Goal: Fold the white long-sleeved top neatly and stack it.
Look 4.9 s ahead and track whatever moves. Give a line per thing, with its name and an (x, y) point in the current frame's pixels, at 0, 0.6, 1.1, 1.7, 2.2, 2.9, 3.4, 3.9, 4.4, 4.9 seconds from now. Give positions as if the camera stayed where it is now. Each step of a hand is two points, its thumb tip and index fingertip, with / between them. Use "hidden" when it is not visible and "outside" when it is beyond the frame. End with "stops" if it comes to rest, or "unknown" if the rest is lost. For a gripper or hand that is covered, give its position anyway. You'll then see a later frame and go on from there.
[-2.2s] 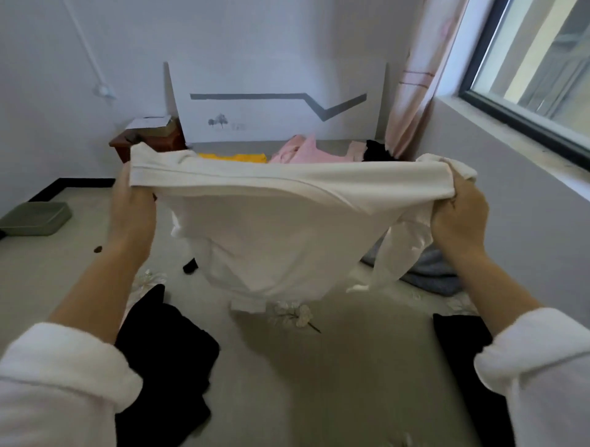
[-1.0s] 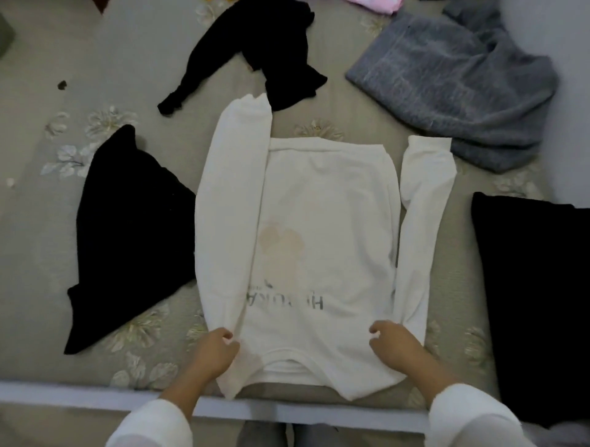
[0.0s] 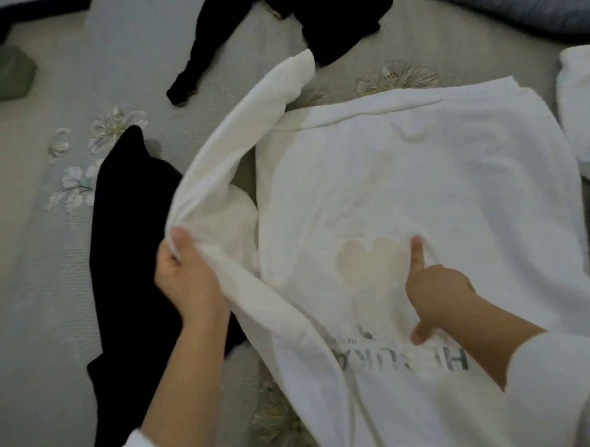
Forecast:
white long-sleeved sweatshirt: (406, 249) (403, 263) (395, 250) (395, 239) (390, 234) (381, 239) (408, 257) (433, 274) (411, 261) (411, 240)
left hand: (174, 228)/(192, 230) (189, 337)/(147, 313) (243, 303)/(228, 251) (266, 139)/(253, 154) (273, 118)/(261, 108) (465, 244)/(439, 214) outside outside (481, 306)/(465, 273) (498, 184)/(506, 175)
right hand: (410, 336)/(417, 236) (406, 332)/(388, 250) (402, 301)/(386, 261) (515, 83)/(524, 89) (510, 92)/(533, 75) outside outside (522, 242)/(482, 199) (534, 347)/(532, 270) (563, 278)/(573, 238)

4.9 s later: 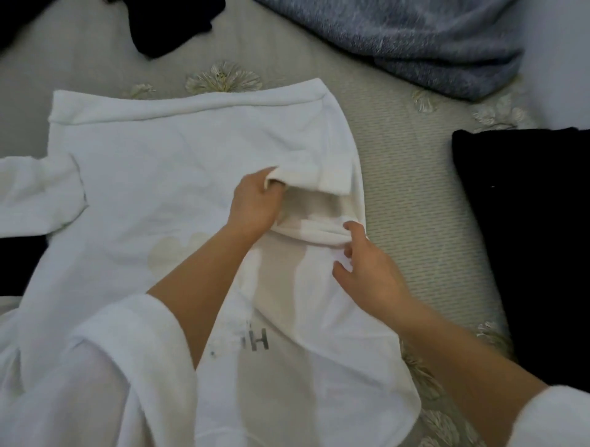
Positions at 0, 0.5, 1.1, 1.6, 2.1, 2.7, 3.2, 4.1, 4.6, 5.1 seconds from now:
white long-sleeved sweatshirt: (207, 235) (211, 249) (205, 260) (210, 262) (206, 271) (147, 296) (98, 283) (59, 279) (186, 268) (198, 267)
left hand: (278, 179)/(290, 170) (163, 176)/(174, 171) (354, 368)/(359, 371) outside/(408, 405) (91, 420)/(93, 390) outside outside (29, 404)/(23, 342) (57, 427)/(90, 353) (102, 365)/(109, 324)
right hand: (335, 257)/(343, 223) (350, 214)/(349, 228) (387, 264)/(391, 245) (349, 298)/(355, 252) (227, 362)/(237, 318) (122, 421)/(104, 334) (59, 272)/(60, 279) (76, 129)/(68, 152) (245, 188)/(271, 158) (269, 222)/(282, 190)

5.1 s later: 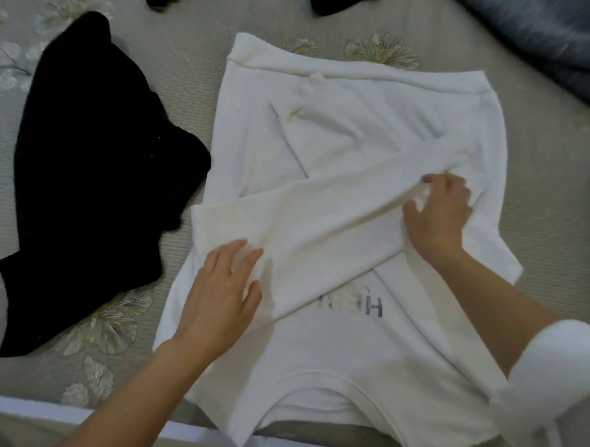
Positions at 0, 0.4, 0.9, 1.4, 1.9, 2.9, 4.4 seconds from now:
white long-sleeved sweatshirt: (341, 221) (348, 211) (350, 215) (352, 216) (361, 225) (352, 253) (358, 326)
left hand: (258, 279)/(257, 248) (291, 241)/(265, 204) (373, 159)/(368, 166) (366, 152)/(364, 144) (355, 265)/(343, 229) (238, 408)/(252, 371) (244, 373)/(221, 392)
right hand: (409, 199)/(430, 173) (427, 189)/(451, 152) (477, 179)/(483, 175) (507, 184)/(502, 179) (406, 232)/(412, 199) (432, 425)/(418, 405) (484, 410)/(506, 423)

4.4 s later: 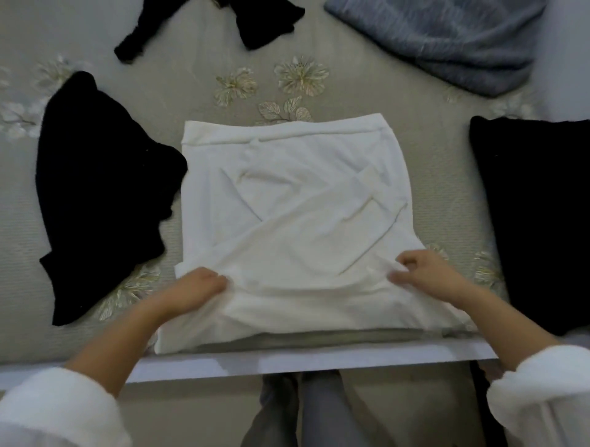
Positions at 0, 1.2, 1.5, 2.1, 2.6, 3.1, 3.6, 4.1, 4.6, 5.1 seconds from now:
white long-sleeved sweatshirt: (300, 240) (296, 186) (294, 184) (297, 186) (303, 179) (247, 166) (220, 172) (234, 182) (241, 190) (241, 190)
left hand: (232, 280)/(220, 296) (247, 172)/(232, 157) (328, 199)/(317, 181) (348, 190)/(332, 174) (353, 184)/(341, 169) (210, 171)/(222, 168) (164, 179)/(181, 188) (189, 232)/(182, 211) (220, 136)/(203, 114) (180, 119)/(186, 123)
right hand: (387, 276)/(399, 279) (339, 163)/(336, 143) (373, 138)/(389, 132) (379, 151)/(390, 151) (381, 161)/(374, 160) (255, 144)/(248, 126) (206, 172)/(206, 169) (254, 236)/(251, 228) (261, 172)/(269, 146) (265, 171)/(271, 146)

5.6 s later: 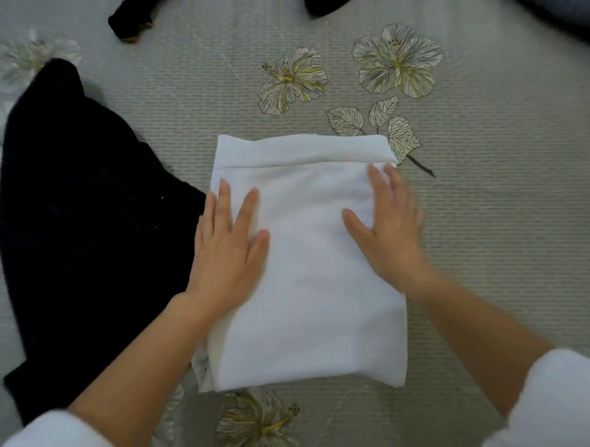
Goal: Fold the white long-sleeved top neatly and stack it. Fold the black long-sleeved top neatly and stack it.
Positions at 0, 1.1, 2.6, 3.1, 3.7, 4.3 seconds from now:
white long-sleeved sweatshirt: (304, 263) (358, 314) (555, 380) outside outside outside
left hand: (266, 231)/(252, 189) (320, 343)/(292, 296) outside outside outside outside
right hand: (347, 210)/(370, 169) (407, 319)/(417, 270) outside outside outside outside

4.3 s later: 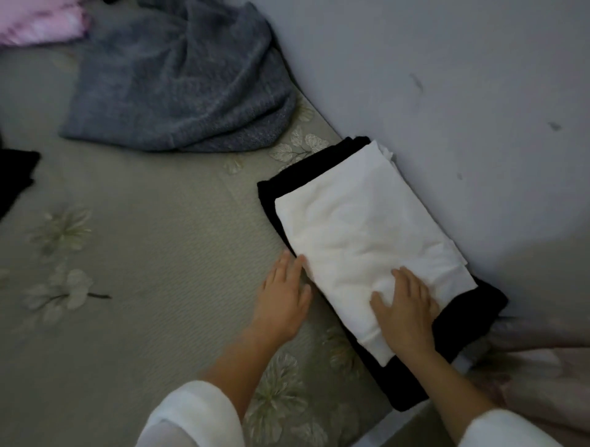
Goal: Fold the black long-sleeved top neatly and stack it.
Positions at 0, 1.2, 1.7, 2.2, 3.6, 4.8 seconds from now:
left hand: (308, 280)/(297, 250) outside outside unknown
right hand: (374, 289)/(392, 269) outside outside unknown

